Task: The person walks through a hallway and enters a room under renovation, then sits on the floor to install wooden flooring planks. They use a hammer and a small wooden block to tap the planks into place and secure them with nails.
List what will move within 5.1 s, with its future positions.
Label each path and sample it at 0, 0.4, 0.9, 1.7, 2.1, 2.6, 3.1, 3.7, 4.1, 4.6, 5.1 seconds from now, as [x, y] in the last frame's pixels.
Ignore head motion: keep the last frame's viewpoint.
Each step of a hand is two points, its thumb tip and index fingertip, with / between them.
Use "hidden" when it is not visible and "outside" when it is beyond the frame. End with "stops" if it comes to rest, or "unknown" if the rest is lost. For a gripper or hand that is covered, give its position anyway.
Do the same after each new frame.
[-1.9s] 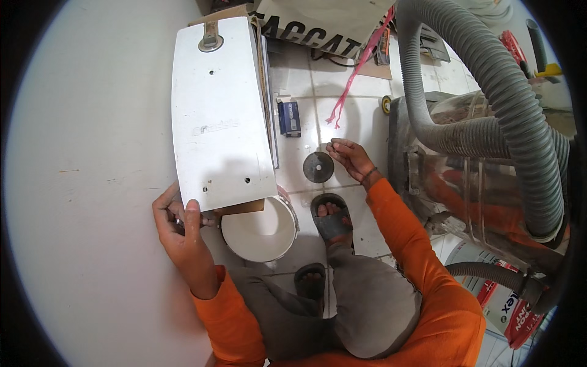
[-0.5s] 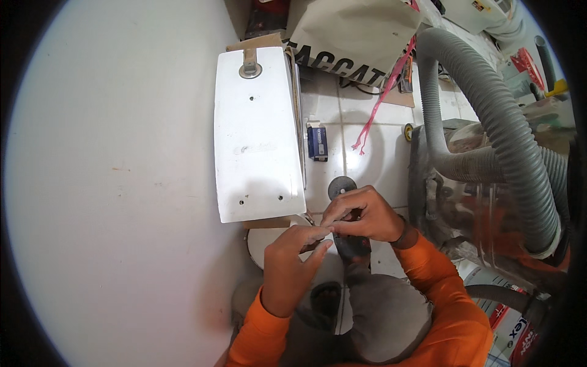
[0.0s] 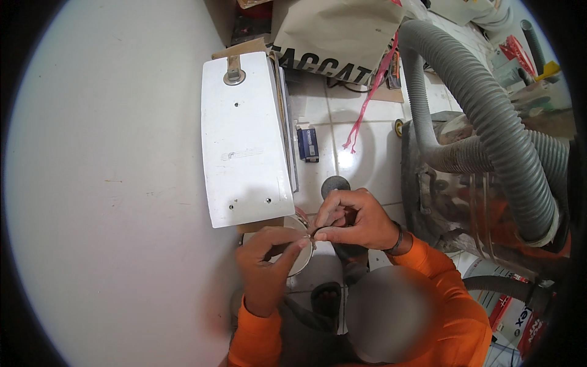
left hand: [303, 243]/[297, 236] [290, 237]/[286, 230] [290, 236]/[286, 227] [293, 238]/[290, 229] [299, 241]/[296, 232] [301, 241]/[296, 230] [287, 244]/[293, 236] [287, 245]/[292, 238] [294, 247]/[297, 226] [295, 244]/[300, 230] [297, 242]/[298, 232]
right hand: [321, 236]/[315, 225] [316, 244]/[307, 229] [309, 252]/[303, 238] [309, 243]/[309, 230] [309, 240]/[307, 222] [312, 236]/[309, 226] [309, 238]/[300, 221] [308, 241]/[300, 229] [312, 241]/[309, 228] [311, 240]/[309, 227] [310, 236]/[308, 226]

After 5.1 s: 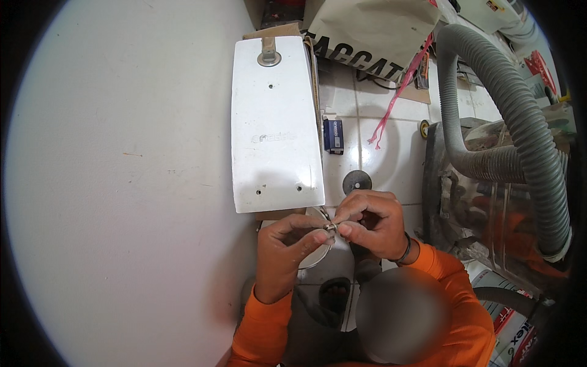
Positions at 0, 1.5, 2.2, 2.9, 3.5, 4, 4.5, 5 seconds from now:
left hand: [325, 234]/[326, 224] [327, 236]/[323, 226] [326, 238]/[321, 228] [326, 234]/[320, 231] [325, 230]/[318, 205] [322, 231]/[318, 216] [326, 232]/[323, 219] [333, 242]/[328, 229]
right hand: [338, 230]/[337, 219] [335, 236]/[342, 224] [332, 243]/[338, 229] [334, 243]/[337, 229] [329, 236]/[336, 221] [331, 232]/[338, 221] [331, 235]/[341, 223] [338, 247]/[344, 235]

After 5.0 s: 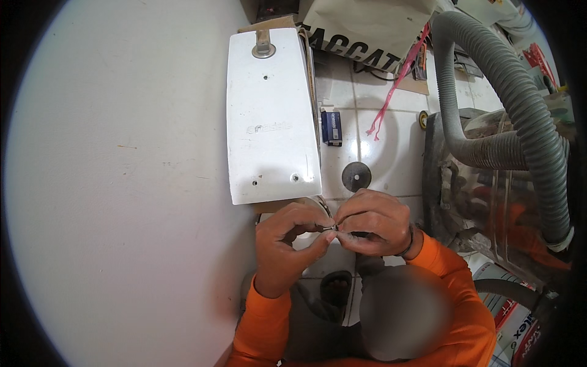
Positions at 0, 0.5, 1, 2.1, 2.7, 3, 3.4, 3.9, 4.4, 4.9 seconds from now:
small metal bolt fitting: [331, 228] [321, 221] [334, 219] [337, 223] [339, 221] [341, 223] [340, 229] [335, 224] [334, 225] [365, 212]
left hand: [331, 233]/[326, 220] [314, 226]/[313, 214] [326, 222]/[322, 210] [331, 226]/[329, 221] [333, 228]/[329, 218] [333, 225]/[329, 220] [337, 235]/[333, 229] [332, 227]/[328, 227] [331, 227]/[327, 231] [355, 213]/[355, 234]
right hand: [337, 238]/[341, 225] [352, 203]/[346, 200] [339, 221]/[343, 212] [337, 229]/[342, 214] [345, 225]/[352, 223] [346, 227]/[354, 224] [342, 237]/[350, 232] [340, 234]/[343, 230] [339, 234]/[343, 231] [371, 229]/[371, 215]

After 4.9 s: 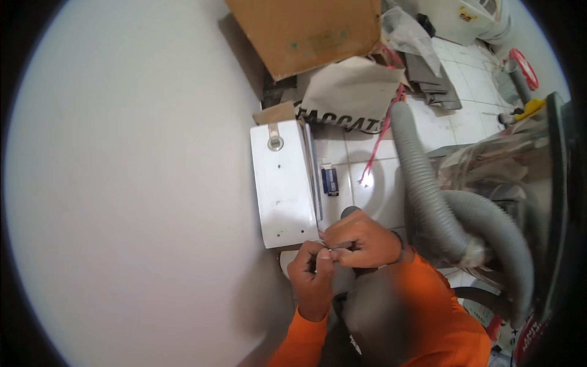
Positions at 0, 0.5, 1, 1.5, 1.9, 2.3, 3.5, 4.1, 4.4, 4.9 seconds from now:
small metal bolt fitting: [330, 250] outside hidden hidden hidden hidden hidden hidden hidden hidden
left hand: [326, 251]/[328, 261] outside unknown
right hand: [331, 258]/[333, 252] outside unknown

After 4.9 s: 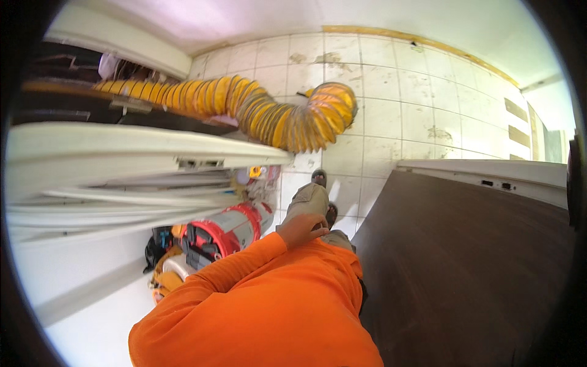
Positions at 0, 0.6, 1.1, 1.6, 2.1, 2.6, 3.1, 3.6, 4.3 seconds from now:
left hand: [328, 232]/[325, 227] [390, 92]/[385, 93] [474, 54]/[470, 54] [513, 50]/[510, 51] [542, 78]/[540, 79] unknown
right hand: [377, 279]/[376, 283] [409, 212]/[407, 221] [483, 103]/[480, 108] [521, 71]/[517, 66] [545, 84]/[543, 85] unknown

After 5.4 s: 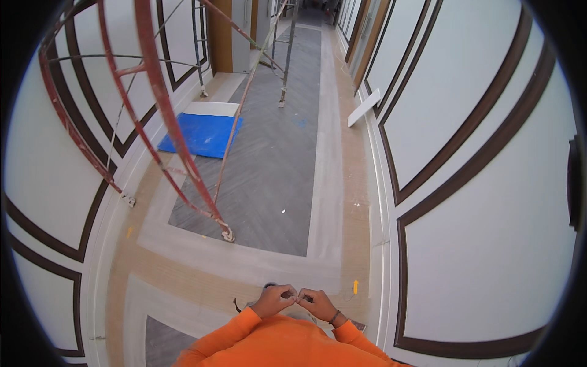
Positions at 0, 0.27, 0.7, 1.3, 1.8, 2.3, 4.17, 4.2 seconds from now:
small metal bolt fitting: [297, 297] [318, 229] [333, 136] hidden hidden hidden hidden hidden
left hand: [294, 299]/[294, 297] [316, 230]/[316, 229] [333, 135]/[330, 136] [310, 88]/[308, 90] [288, 100]/[288, 103] [294, 76]/[291, 79] [265, 43]/[266, 44] [265, 43]/[265, 44]
right hand: [296, 300]/[299, 301] [318, 232]/[320, 236] [334, 137]/[338, 141] [362, 158]/[361, 163] [355, 94]/[356, 98] [339, 86]/[338, 88] [283, 36]/[284, 37] [281, 36]/[282, 37]

